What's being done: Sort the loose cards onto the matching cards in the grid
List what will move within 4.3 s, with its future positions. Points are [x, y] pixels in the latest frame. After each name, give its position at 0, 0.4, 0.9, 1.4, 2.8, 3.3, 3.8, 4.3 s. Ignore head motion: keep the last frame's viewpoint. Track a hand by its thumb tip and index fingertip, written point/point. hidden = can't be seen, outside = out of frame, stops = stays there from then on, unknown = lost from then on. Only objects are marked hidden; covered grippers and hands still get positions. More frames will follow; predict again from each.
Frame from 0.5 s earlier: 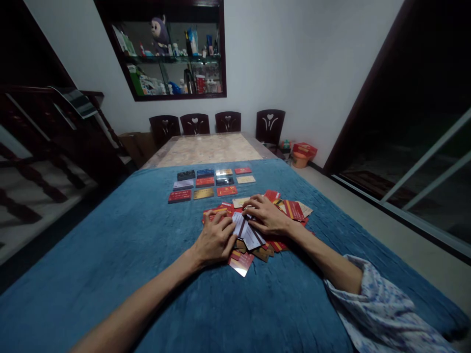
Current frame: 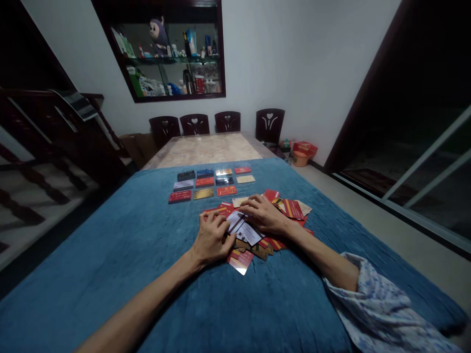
stack of pale lavender cards: [236, 223] [234, 218] [233, 214] [232, 211] [222, 209] [208, 204] [193, 195] [184, 188]
left hand: [235, 234]/[233, 227] [229, 226]/[232, 225] [220, 214]/[225, 213] [218, 216]/[226, 207] [213, 220]/[217, 204] [197, 213]/[203, 199] [185, 204]/[190, 194] [175, 196]/[181, 188]
right hand: [244, 219]/[238, 213] [245, 216]/[237, 215] [244, 207]/[237, 206] [242, 212]/[233, 202] [229, 218]/[226, 201] [218, 210]/[213, 197] [203, 201]/[200, 191] [192, 193]/[193, 187]

